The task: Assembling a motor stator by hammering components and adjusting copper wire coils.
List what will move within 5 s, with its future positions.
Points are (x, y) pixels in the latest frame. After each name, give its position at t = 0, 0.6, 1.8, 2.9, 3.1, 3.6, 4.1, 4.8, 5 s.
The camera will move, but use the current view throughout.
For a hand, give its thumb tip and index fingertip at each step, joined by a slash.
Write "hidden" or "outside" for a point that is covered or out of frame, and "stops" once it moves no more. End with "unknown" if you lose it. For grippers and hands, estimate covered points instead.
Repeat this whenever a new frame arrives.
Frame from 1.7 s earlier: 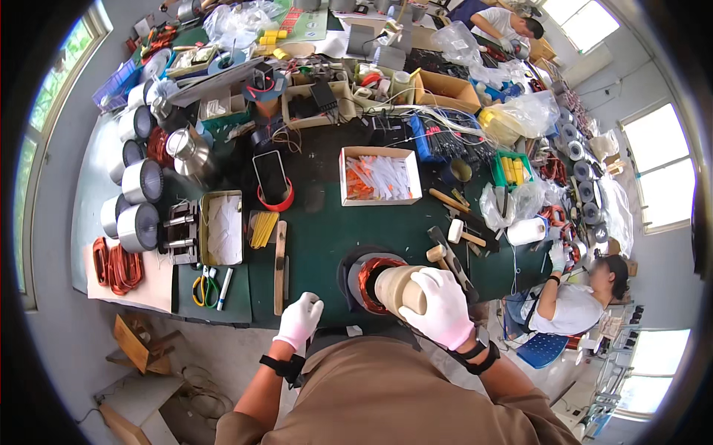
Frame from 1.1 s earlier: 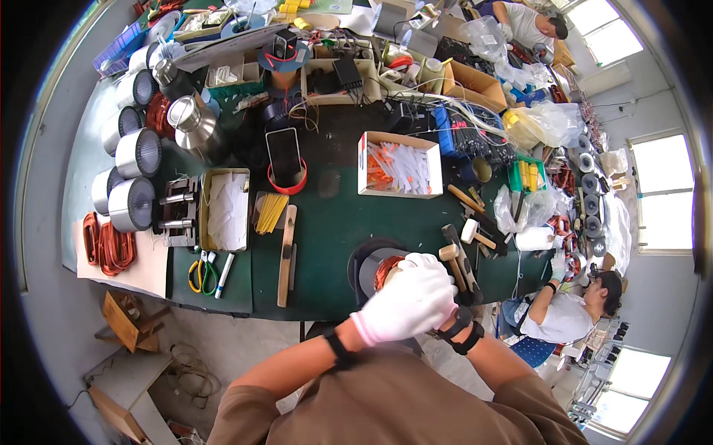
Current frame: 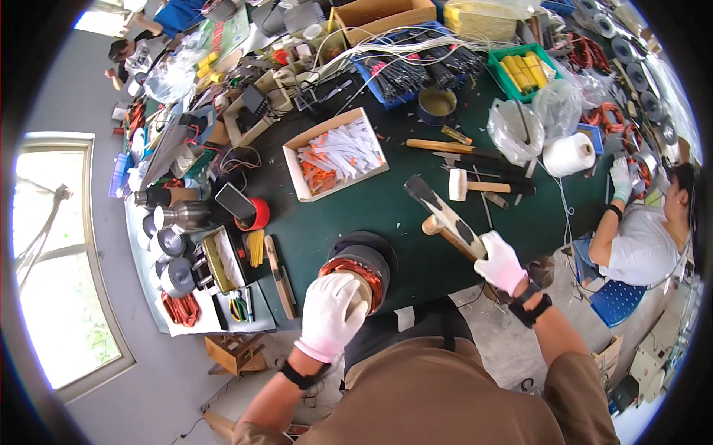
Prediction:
cream plastic forming plug: (354, 291) (342, 285) (338, 279) (342, 273) (346, 268) (349, 274) (355, 274) (352, 285) (351, 287)
flat wooden paddle with black patches: (446, 218) (359, 252) (365, 255) (362, 250) (372, 227) (372, 238) (363, 248) (362, 263) (378, 220)
left hand: (365, 309)/(365, 292) (360, 316)/(361, 303) (353, 316)/(358, 302) (358, 312)/(362, 300) (365, 299)/(368, 286) (365, 310)/(368, 304) (378, 305)/(377, 291) (371, 314)/(372, 305) (371, 320)/(368, 312)
right hand: (477, 260)/(480, 246) (400, 285)/(403, 275) (392, 300)/(398, 293) (401, 285)/(407, 280) (401, 268)/(403, 261) (414, 275)/(416, 270) (406, 282)/(409, 280) (411, 293)/(411, 287) (405, 283)/(407, 279)

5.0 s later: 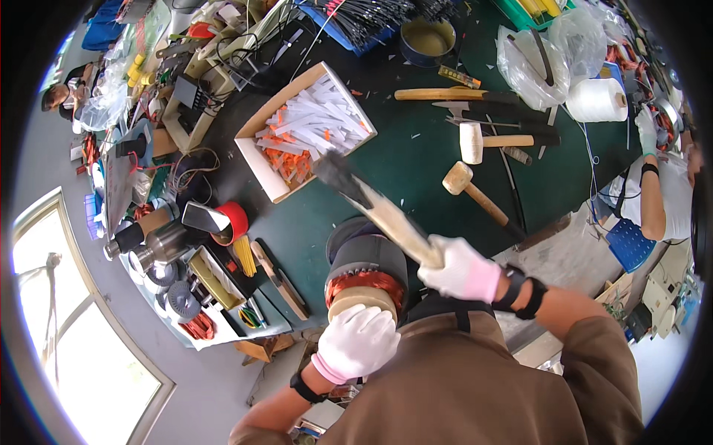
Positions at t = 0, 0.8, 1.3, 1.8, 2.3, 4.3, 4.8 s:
cream plastic forming plug: (362, 300) (352, 297) (332, 333) (283, 326) (286, 276) stops
motor stator with copper coils: (367, 274) (358, 275) (358, 279) (355, 288) stops
flat wooden paddle with black patches: (379, 209) (364, 253) (392, 253) (359, 323) (357, 342) (346, 244) (346, 244)
left hand: (392, 334)/(388, 329) (375, 340)/(378, 329) (350, 356)/(315, 342) (296, 331)/(265, 315) (305, 280)/(279, 259) (372, 342)/(371, 338) (397, 311)/(396, 307)
right hand: (424, 282)/(425, 274) (430, 271)/(434, 258) (440, 274)/(447, 263) (426, 319)/(435, 308) (426, 325)/(432, 316) (524, 300)/(526, 296) (462, 211)/(439, 214)

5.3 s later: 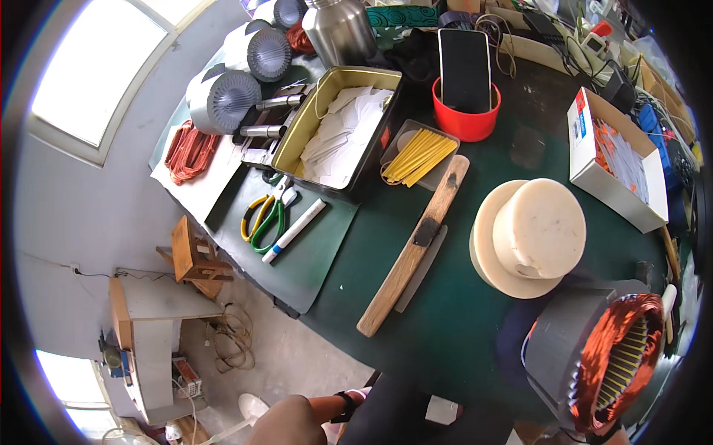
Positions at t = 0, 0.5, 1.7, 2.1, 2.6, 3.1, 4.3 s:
left hand: (381, 397)/(383, 394) (372, 397)/(374, 391) (373, 313)/(373, 310) (316, 319)/(320, 318) (286, 330)/(288, 335) (290, 308)/(289, 312) (401, 320)/(406, 311)
right hand: (569, 291)/(545, 282) (581, 254)/(559, 245) (567, 362)/(569, 367) (573, 393)/(576, 392) (631, 390)/(635, 388) (626, 396)/(628, 392) (660, 288)/(657, 288)

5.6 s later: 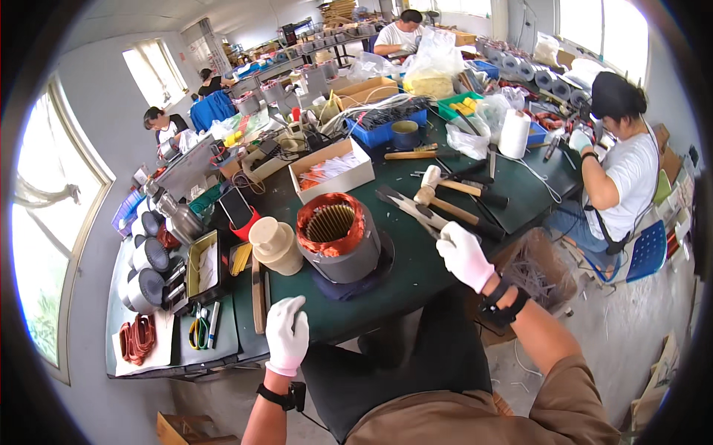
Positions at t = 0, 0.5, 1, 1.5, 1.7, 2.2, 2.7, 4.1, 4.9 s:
motor stator with copper coils: (336, 237) (336, 237) (336, 237) (336, 237) (339, 239) (338, 239) (344, 245) (343, 253) (340, 245)
yellow-handled needle-nose pliers: (435, 230) (431, 262) (453, 228) (413, 264) (384, 264) (381, 263) (378, 262) (393, 265) (373, 263)
left hand: (300, 315)/(300, 302) (242, 371)/(244, 366) (97, 366)/(100, 370) (318, 242)/(317, 218) (329, 244)/(331, 234) (342, 245)/(339, 248) (345, 245)/(340, 247) (336, 250)/(335, 250) (346, 253)/(346, 251)
right hand: (437, 238)/(443, 240) (435, 267)/(442, 274) (458, 227)/(452, 220) (411, 279)/(429, 269) (387, 276)/(394, 260) (376, 259)/(378, 256) (383, 264)/(382, 256) (399, 275)/(408, 264) (382, 270)/(389, 267)

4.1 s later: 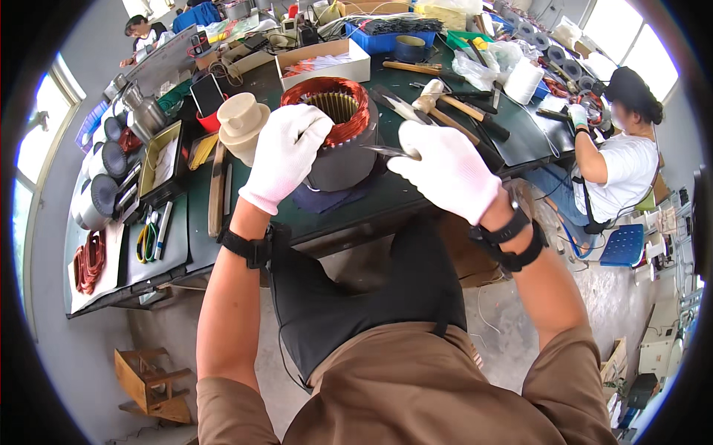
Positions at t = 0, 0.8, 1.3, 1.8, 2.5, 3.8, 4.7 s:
motor stator with copper coils: (331, 131) (329, 120) (326, 116) (318, 121) (318, 121) (313, 117) (323, 119)
yellow-handled needle-nose pliers: (392, 152) (368, 145) (365, 130) (413, 152) (370, 135) (359, 122) (358, 137)
left hand: (325, 123)/(321, 127) (336, 129)/(336, 128) (336, 130)/(336, 132) (325, 122)/(324, 117) (311, 109)/(292, 127) (310, 106)/(294, 123) (324, 110)/(310, 129)
right hand: (398, 165)/(410, 154) (378, 155)/(388, 151) (375, 131)/(380, 129) (416, 162)/(423, 149) (378, 145)/(392, 145) (368, 130)/(379, 131) (364, 149)/(378, 146)

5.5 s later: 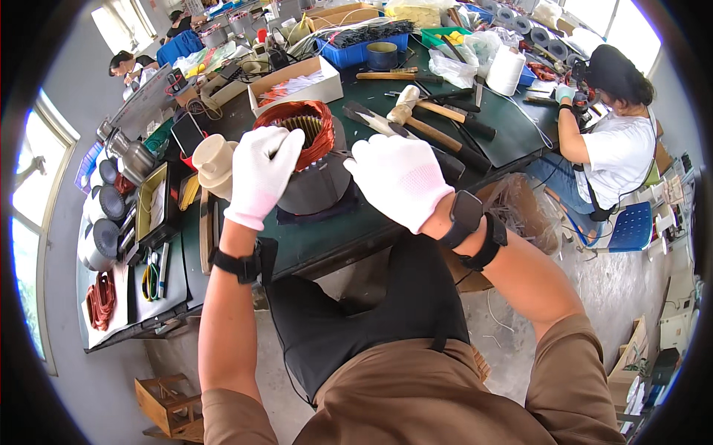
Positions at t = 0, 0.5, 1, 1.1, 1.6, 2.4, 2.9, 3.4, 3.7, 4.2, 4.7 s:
motor stator with copper coils: (304, 154) (301, 153) (308, 152) (306, 147) (304, 153) (301, 154) (293, 152) (287, 143) stops
yellow-handled needle-nose pliers: (349, 155) (345, 159) (342, 163) (340, 160) (349, 156) (364, 152) (372, 150) (329, 152) (326, 155) (321, 159) hidden
left hand: (300, 137)/(284, 156) (300, 138)/(283, 157) (309, 131)/(317, 136) (310, 127)/(321, 135) (277, 119)/(292, 139) (288, 120)/(294, 147) (284, 135)/(280, 145) (278, 140)/(273, 149) (287, 131)/(276, 151) (279, 132)/(275, 151) (277, 129)/(269, 152)
right hand: (356, 164)/(365, 166) (344, 144)/(348, 139) (358, 174)/(363, 173) (356, 172)/(363, 170) (359, 162)/(376, 158) (335, 148)/(344, 144) (382, 156)/(395, 156) (340, 160)/(351, 160) (333, 156)/(342, 159) (339, 170)/(344, 169) (320, 145)/(335, 145)

